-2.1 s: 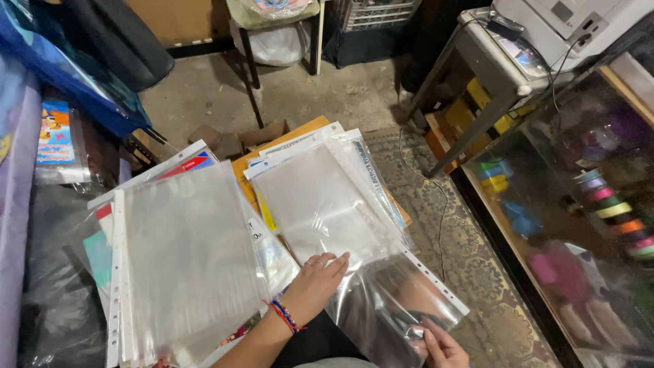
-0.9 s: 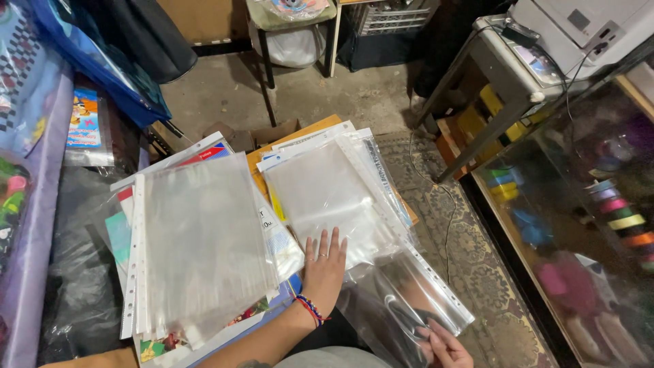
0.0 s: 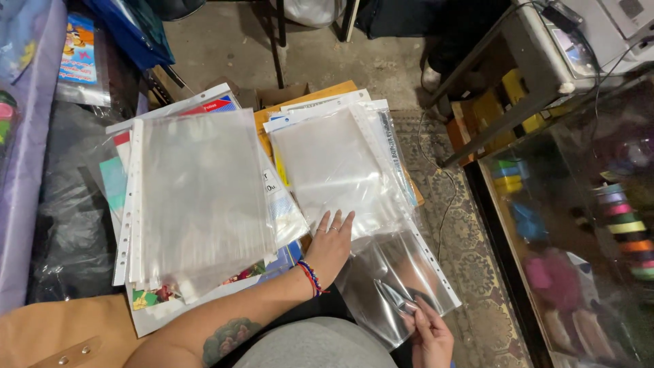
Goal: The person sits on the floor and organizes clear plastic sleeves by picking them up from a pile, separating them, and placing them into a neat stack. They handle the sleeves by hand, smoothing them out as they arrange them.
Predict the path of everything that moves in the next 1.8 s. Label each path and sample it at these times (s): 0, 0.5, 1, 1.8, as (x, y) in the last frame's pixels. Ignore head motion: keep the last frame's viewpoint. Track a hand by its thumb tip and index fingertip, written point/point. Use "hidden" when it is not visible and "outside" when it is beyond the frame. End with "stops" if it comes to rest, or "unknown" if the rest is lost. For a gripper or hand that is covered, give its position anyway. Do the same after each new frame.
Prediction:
clear plastic sleeve: (388, 274) (365, 229) (352, 190) (346, 173)
left hand: (336, 244)/(349, 225) (356, 254)/(357, 229) (361, 259)/(359, 230) (353, 254)/(361, 232)
right hand: (418, 313)/(420, 299) (394, 271)/(395, 259) (378, 249)/(377, 250) (367, 237)/(376, 224)

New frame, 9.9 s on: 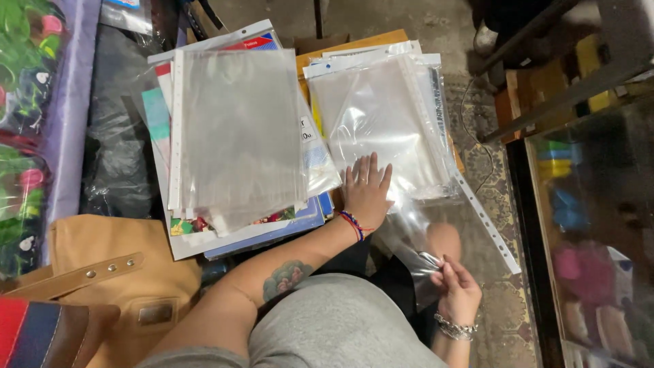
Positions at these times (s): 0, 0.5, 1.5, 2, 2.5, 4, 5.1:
clear plastic sleeve: (434, 225) (489, 252) (472, 252) (450, 274) (494, 314) (437, 260) (418, 248)
left hand: (393, 202)/(390, 165) (430, 310)/(485, 288) (386, 202)/(397, 183) (376, 199)/(382, 206) (381, 174)/(393, 177) (369, 192)/(382, 199) (380, 207)/(404, 174)
right hand: (446, 266)/(447, 258) (509, 305)/(506, 285) (447, 291)/(446, 284) (466, 315)/(463, 305) (501, 328)/(494, 340) (466, 303)/(473, 312) (449, 273)/(447, 266)

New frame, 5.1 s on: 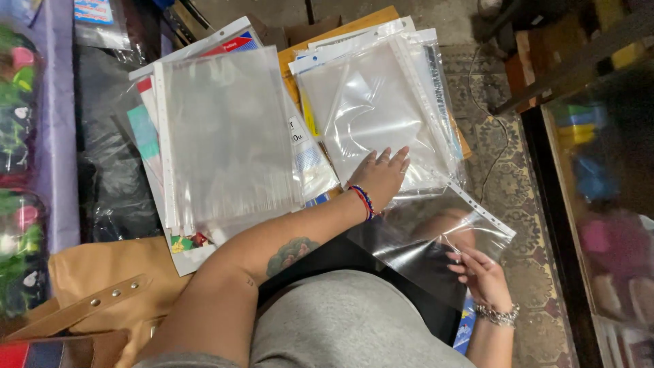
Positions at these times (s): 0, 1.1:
clear plastic sleeve: (429, 233) (422, 202)
left hand: (385, 195)/(406, 159) (368, 239)/(369, 213)
right hand: (463, 257)/(460, 249) (429, 235)/(426, 224)

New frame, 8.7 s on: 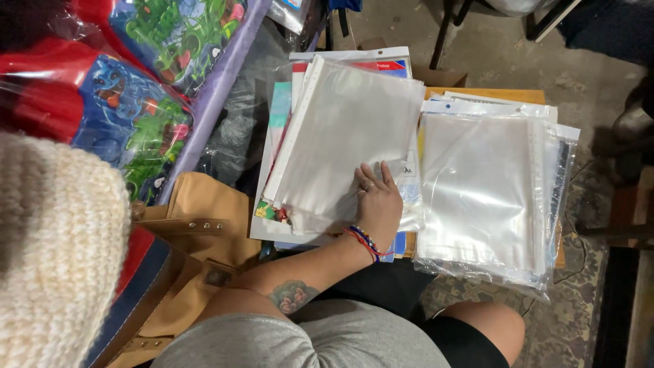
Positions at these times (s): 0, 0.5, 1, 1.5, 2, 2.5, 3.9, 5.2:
clear plastic sleeve: (349, 143) (346, 147) (355, 157) (515, 265) (484, 271) outside (496, 340) (485, 313)
left hand: (385, 190)/(382, 167) (364, 182)/(365, 177) (354, 145)/(350, 158) (467, 273)/(463, 275) (443, 322)/(433, 323) (435, 250)/(453, 233) (436, 246)/(466, 251) (444, 268)/(465, 253)

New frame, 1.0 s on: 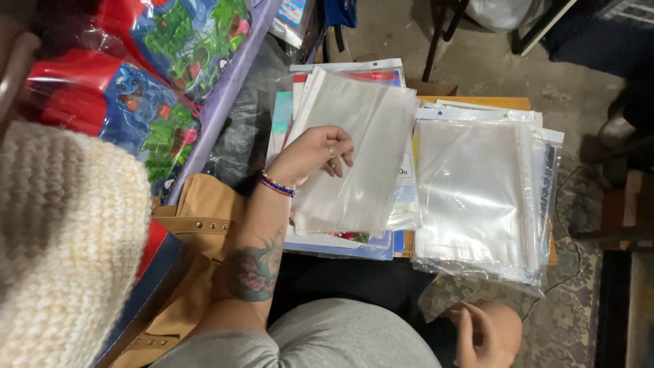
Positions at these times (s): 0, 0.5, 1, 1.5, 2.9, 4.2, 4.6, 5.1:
clear plastic sleeve: (353, 153) (501, 239) (479, 266) outside (493, 332) (482, 305) (476, 240) (470, 207)
left hand: (352, 141)/(348, 154) (459, 249)/(455, 251) (441, 314)/(432, 316) (431, 248)/(448, 231) (432, 240)/(460, 245) (441, 263)/(460, 247) (454, 283)/(463, 250) (457, 291)/(463, 247)
right hand: (466, 314)/(463, 308) (569, 355)/(471, 271) (493, 323)/(491, 320) outside outside (483, 362)/(488, 351) (481, 298)/(486, 288) (500, 284)/(508, 276)

